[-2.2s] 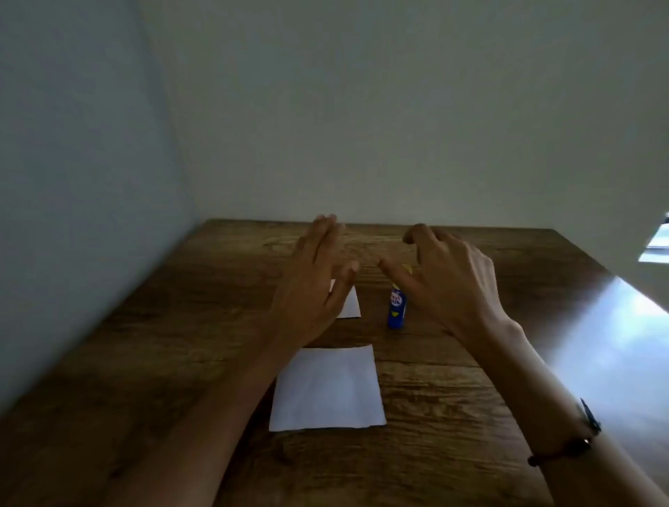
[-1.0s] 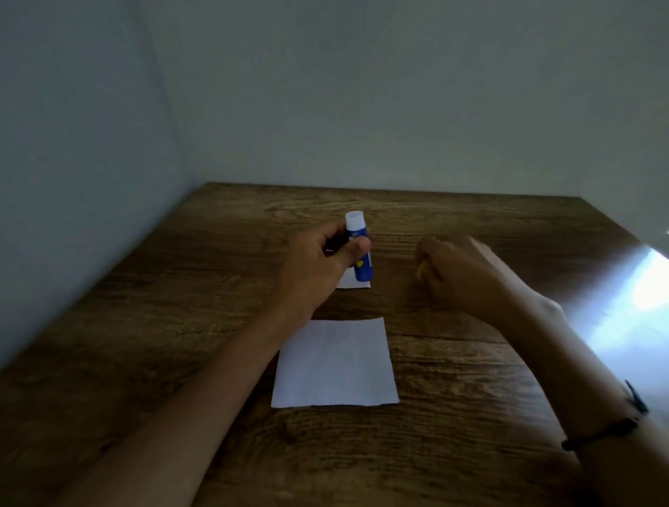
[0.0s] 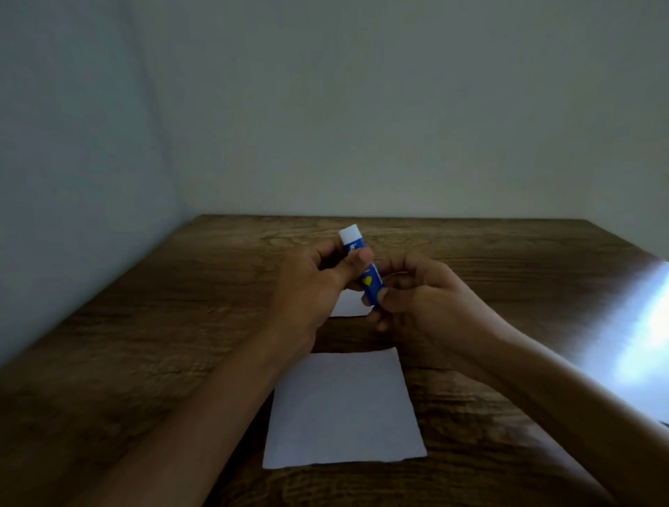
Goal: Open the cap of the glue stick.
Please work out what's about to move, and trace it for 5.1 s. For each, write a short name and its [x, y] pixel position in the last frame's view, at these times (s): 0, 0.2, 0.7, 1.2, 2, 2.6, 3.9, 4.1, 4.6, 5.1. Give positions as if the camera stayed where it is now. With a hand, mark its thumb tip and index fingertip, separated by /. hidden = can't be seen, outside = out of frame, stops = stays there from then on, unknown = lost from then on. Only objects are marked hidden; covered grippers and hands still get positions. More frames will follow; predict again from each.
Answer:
right hand: [370, 293]/[364, 270] [357, 303]/[361, 272] [361, 303]/[360, 275] [366, 302]/[358, 281] [362, 305]/[357, 283] [374, 299]/[356, 284] [355, 302]/[360, 275] [366, 299]/[359, 274] [368, 298]/[360, 274] [361, 299]/[357, 270]

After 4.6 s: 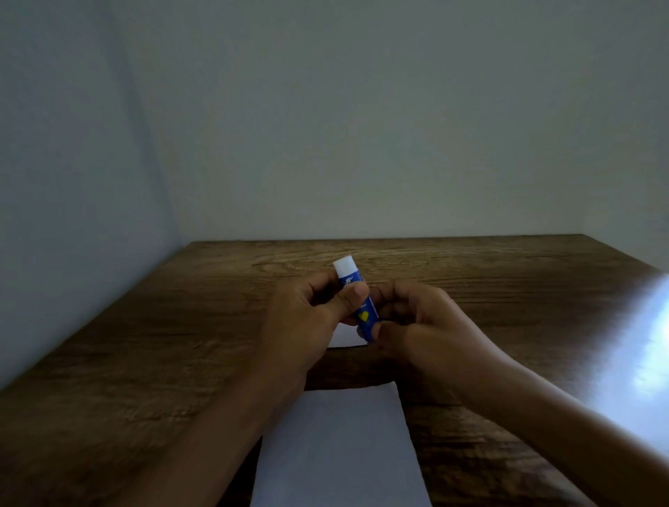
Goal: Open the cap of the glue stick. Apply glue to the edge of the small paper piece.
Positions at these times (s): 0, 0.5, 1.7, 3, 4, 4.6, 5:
blue glue stick: [358, 298] [356, 294] [361, 295] [360, 292] [379, 291] [422, 257] [369, 270]
left hand: [367, 286]/[367, 275] [364, 288]/[364, 271] [374, 289]/[372, 267] [374, 291]/[370, 269] [375, 283]/[394, 302] [351, 311]/[359, 279] [359, 336]/[356, 306]
right hand: [364, 328]/[354, 302] [357, 330]/[351, 298] [351, 332]/[351, 297] [353, 329]/[352, 287] [362, 299]/[373, 273] [410, 241]/[410, 246] [355, 270]/[362, 259]

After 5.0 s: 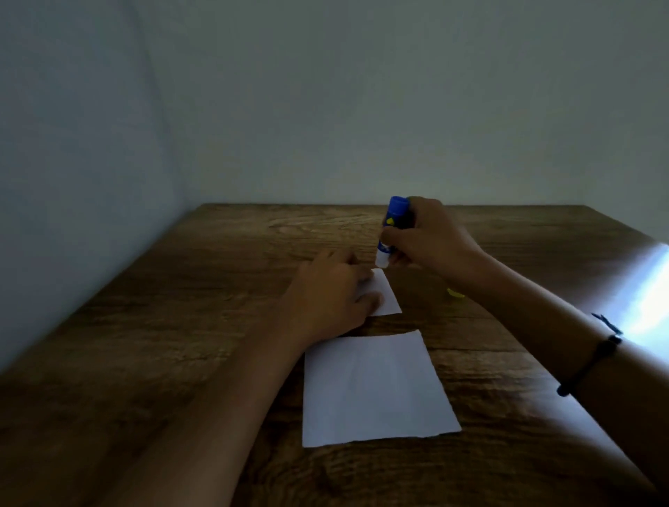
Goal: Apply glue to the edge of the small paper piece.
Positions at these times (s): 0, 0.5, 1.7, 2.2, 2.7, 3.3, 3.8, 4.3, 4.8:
blue glue stick: [391, 231] [383, 235] [396, 262] [414, 251] [418, 222] [382, 233] [379, 233] [386, 242] [408, 261]
left hand: [381, 292]/[376, 266] [376, 289]/[377, 265] [375, 292]/[375, 269] [365, 279]/[351, 261] [373, 283]/[364, 256] [388, 299]/[374, 266] [388, 299]/[375, 266] [387, 299]/[374, 270] [383, 295]/[366, 265]
right hand: [378, 231]/[384, 221] [370, 236]/[382, 226] [382, 262]/[392, 253] [399, 246]/[405, 240] [402, 216]/[410, 209] [369, 230]/[382, 221] [364, 233]/[379, 223] [371, 243]/[385, 233] [391, 259]/[401, 248]

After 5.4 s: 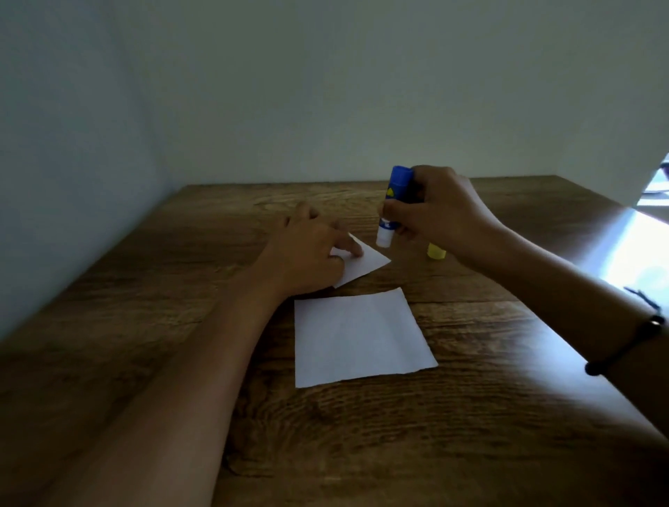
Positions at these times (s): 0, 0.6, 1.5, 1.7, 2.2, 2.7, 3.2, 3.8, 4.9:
blue glue stick: [394, 206] [384, 199] [367, 209] [372, 212] [383, 225] [403, 233] [400, 218] [361, 201] [362, 217]
small white paper piece: [353, 260] [357, 258] [367, 265] [368, 266] [366, 262] [359, 259] [350, 262] [358, 265] [357, 269]
left hand: [335, 253]/[366, 238] [372, 253]/[360, 229] [375, 258]/[365, 243] [376, 258]/[362, 244] [375, 257]/[362, 236] [374, 250]/[346, 256] [356, 252]/[346, 236] [362, 259]/[352, 239] [362, 259]/[351, 242]
right hand: [378, 202]/[388, 195] [368, 195]/[381, 188] [354, 208]/[367, 197] [355, 211]/[369, 200] [369, 224]/[379, 216] [387, 229]/[396, 218] [386, 214]/[394, 203] [347, 199]/[360, 191] [348, 216]/[358, 205]

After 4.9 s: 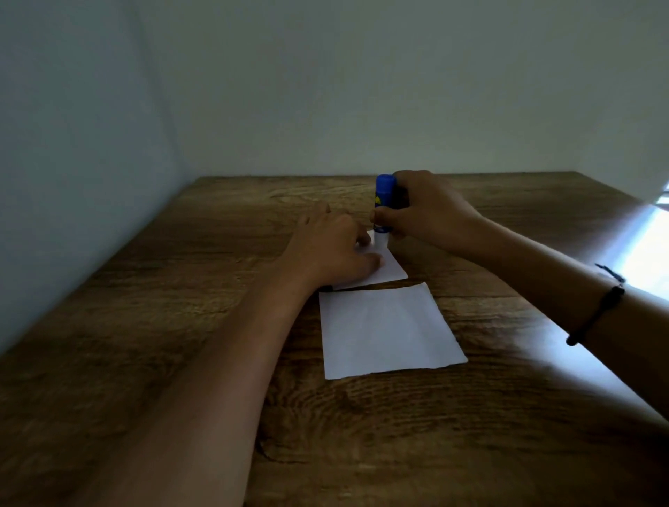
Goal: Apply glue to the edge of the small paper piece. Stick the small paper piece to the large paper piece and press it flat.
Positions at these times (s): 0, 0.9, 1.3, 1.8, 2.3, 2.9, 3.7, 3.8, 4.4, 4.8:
blue glue stick: [384, 210] [431, 215] [432, 204] [491, 203] [471, 230] [471, 229] [472, 223] stops
small white paper piece: [376, 262] [366, 263] [378, 258] [390, 255] [395, 255] [396, 255] [389, 254] [387, 256] [385, 261] [389, 255]
large white paper piece: [386, 330] [386, 330] [386, 330] [386, 330] [386, 330] [386, 330] [386, 330] [384, 329] [392, 320] [404, 314]
left hand: [383, 253]/[370, 235] [348, 251]/[378, 237] [372, 244]/[378, 240] [375, 246]/[391, 251] [382, 256]/[394, 256] [382, 254]/[394, 254] [377, 254]/[390, 252] [375, 257]/[389, 252] [373, 267]/[389, 262] [374, 271]/[385, 263]
right hand: [370, 209]/[378, 199] [413, 219]/[429, 190] [430, 186]/[447, 195] [472, 219]/[475, 207] [453, 245]/[462, 228] [452, 247]/[458, 225] [399, 286]/[430, 287] [400, 304]/[419, 287] [418, 265]/[433, 276] [425, 244]/[428, 264]

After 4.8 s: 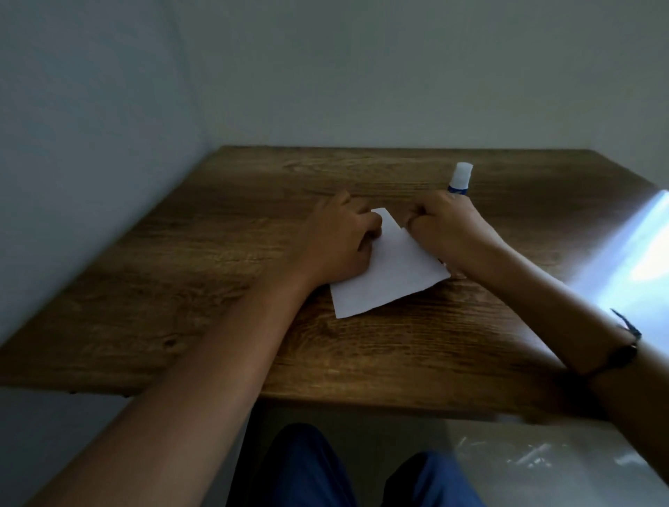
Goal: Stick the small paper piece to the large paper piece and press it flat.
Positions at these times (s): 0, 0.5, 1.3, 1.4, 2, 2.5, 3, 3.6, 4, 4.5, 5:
small white paper piece: [380, 221] [379, 255] [437, 322] [437, 322] [437, 322] [437, 322] [437, 322] hidden hidden hidden hidden
large white paper piece: [385, 270] [414, 327] [401, 283] [391, 287] [384, 290] [382, 294] [384, 298] [389, 292] [383, 297] [381, 300] [389, 293]
left hand: [366, 234]/[377, 229] [384, 275]/[381, 278] [306, 285]/[323, 256] [313, 286]/[328, 257] [317, 286]/[327, 253] [323, 278]/[329, 246] [356, 310]/[342, 257] [351, 346]/[348, 281] [354, 338]/[343, 254] [359, 344]/[340, 255] [367, 321]/[333, 246]
right hand: [412, 212]/[411, 229] [417, 291]/[405, 284] [423, 246]/[414, 241] [413, 248]/[401, 245] [406, 254]/[396, 251] [403, 256]/[391, 256] [405, 261]/[394, 262] [304, 313]/[313, 262] [326, 340]/[337, 261] [399, 311]/[393, 241] [365, 286]/[371, 257]

